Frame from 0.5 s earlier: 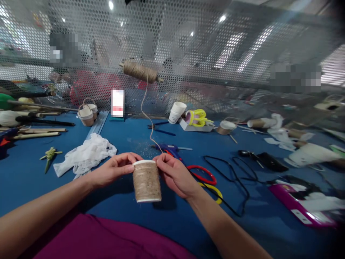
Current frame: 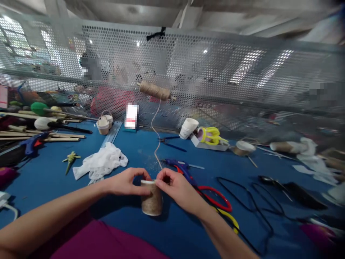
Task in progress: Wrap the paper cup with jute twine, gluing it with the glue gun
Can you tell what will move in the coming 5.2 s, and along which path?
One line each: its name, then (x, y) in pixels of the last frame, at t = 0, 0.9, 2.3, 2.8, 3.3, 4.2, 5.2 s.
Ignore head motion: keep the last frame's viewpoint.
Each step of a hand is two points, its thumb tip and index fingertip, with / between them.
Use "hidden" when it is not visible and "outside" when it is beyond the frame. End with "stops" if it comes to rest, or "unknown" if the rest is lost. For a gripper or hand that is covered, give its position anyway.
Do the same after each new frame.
twine-wrapped paper cup: (152, 198) (149, 190) (151, 192) (151, 192) (152, 188) (152, 179) (151, 179)
blue hot glue gun: (181, 167) (181, 167) (181, 167) (181, 167) (180, 167) (188, 187) (186, 186)
left hand: (151, 193)/(150, 184) (151, 190)/(145, 186) (151, 190)/(149, 188) (150, 184)/(146, 188) (149, 182)/(145, 187) (146, 172)/(143, 178) (147, 172)/(142, 177)
right hand: (155, 180)/(159, 183) (155, 174)/(157, 180) (155, 177)/(157, 182) (156, 169)/(157, 172) (183, 176)/(184, 175) (176, 191)/(179, 200) (175, 191)/(181, 206)

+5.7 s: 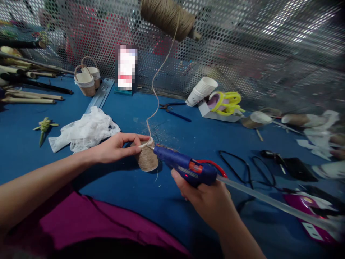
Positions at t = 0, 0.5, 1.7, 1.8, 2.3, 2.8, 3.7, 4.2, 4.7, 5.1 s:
blue hot glue gun: (187, 167) (187, 167) (192, 162) (193, 164) (191, 166) (193, 164) (191, 161) (187, 168) (192, 157) (192, 145)
right hand: (173, 171)/(173, 178) (174, 172)/(177, 185) (178, 168)/(192, 193) (178, 170)/(191, 194) (178, 173)/(189, 196) (178, 170)/(190, 192) (178, 166)/(193, 191) (173, 174)/(182, 192) (178, 163)/(194, 183) (180, 152)/(181, 158)

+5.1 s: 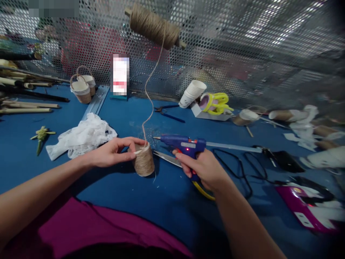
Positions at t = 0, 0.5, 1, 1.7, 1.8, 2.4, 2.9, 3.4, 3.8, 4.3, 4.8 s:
twine-wrapped paper cup: (144, 160) (143, 163) (143, 167) (144, 171) (143, 172) (145, 176) (149, 174) (143, 177) (142, 177) (144, 178) (149, 159)
blue hot glue gun: (185, 145) (175, 132) (175, 136) (175, 136) (175, 136) (175, 136) (175, 136) (175, 136) (175, 136) (175, 136) (173, 134)
strand of jute twine: (147, 94) (147, 94) (148, 95) (162, 93) (161, 93) (164, 93) (167, 93) (160, 95) (161, 95) (158, 95) (151, 94)
left hand: (137, 154)/(131, 158) (138, 155)/(131, 160) (139, 159)/(132, 163) (141, 159)/(135, 164) (141, 159)/(135, 165) (137, 161)/(135, 166) (139, 160)/(139, 161) (148, 171)/(142, 170) (146, 170)/(140, 170) (145, 169)/(142, 170) (143, 156)/(138, 160)
right hand: (175, 153)/(177, 158) (173, 135)/(181, 143) (144, 137)/(140, 138) (156, 149)/(160, 153) (156, 150)/(160, 154) (155, 153)/(160, 158) (160, 153)/(164, 157) (147, 160)/(153, 165) (149, 161)/(154, 164) (147, 163)/(152, 167) (176, 136)/(178, 132)

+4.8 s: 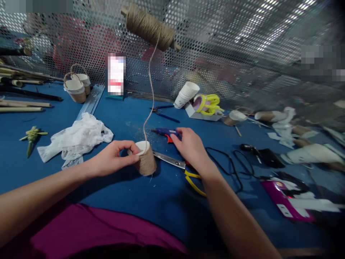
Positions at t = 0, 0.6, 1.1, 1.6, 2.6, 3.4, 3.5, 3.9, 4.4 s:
blue hot glue gun: (169, 134) (170, 135) (186, 156) (177, 164) (178, 165) (179, 164) (180, 162) (181, 162) (181, 160)
right hand: (171, 136)/(173, 132) (175, 139)/(174, 136) (171, 164)/(168, 165) (168, 174)/(165, 175) (168, 171)/(164, 168) (170, 170)/(167, 171) (169, 169)/(168, 171) (170, 168)/(171, 173) (170, 166)/(182, 184)

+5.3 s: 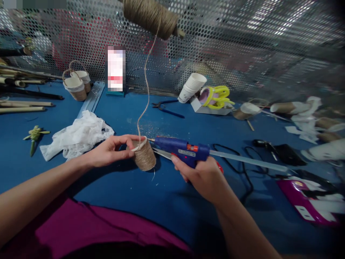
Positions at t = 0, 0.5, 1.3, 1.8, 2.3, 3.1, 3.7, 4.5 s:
twine-wrapped paper cup: (144, 155) (145, 155) (144, 155) (144, 155) (144, 155) (145, 155) (144, 155) (145, 165)
blue hot glue gun: (184, 150) (183, 159) (177, 166) (181, 162) (183, 155) (182, 133) (170, 128) (169, 130)
strand of jute twine: (148, 88) (148, 88) (148, 88) (148, 88) (148, 88) (148, 88) (148, 88) (164, 86)
right hand: (173, 158)/(184, 174) (170, 167)/(178, 180) (169, 170)/(167, 170) (171, 168)/(167, 170) (172, 162)/(170, 165) (174, 139)/(177, 140) (167, 127)/(172, 132) (157, 136)/(161, 141)

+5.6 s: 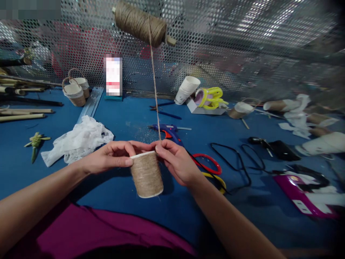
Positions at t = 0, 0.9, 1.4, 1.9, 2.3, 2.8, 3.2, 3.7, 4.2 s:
twine-wrapped paper cup: (147, 174) (145, 167) (143, 169) (143, 169) (142, 168) (142, 171) (140, 171) (140, 160) (139, 157)
blue hot glue gun: (169, 132) (169, 132) (169, 132) (169, 132) (169, 132) (169, 132) (169, 132) (187, 136) hidden
spool of jute twine: (141, 24) (141, 24) (141, 24) (141, 24) (133, 21) (124, 27) stops
strand of jute twine: (156, 94) (153, 95) (146, 97) (146, 98) (145, 94) (130, 99) (121, 97) stops
left hand: (134, 161)/(136, 163) (140, 169)/(141, 159) (146, 159)/(143, 160) (146, 161)/(142, 162) (143, 160)/(140, 161) (144, 167)/(141, 170) (139, 167)/(134, 169) (136, 154)/(132, 156) (135, 150)/(130, 153)
right hand: (155, 146)/(154, 149) (153, 151)/(157, 154) (149, 154)/(154, 160) (146, 113)/(143, 119) (153, 105)/(144, 103) (151, 139)/(142, 133) (172, 139)/(175, 141) (173, 145)/(176, 144) unknown

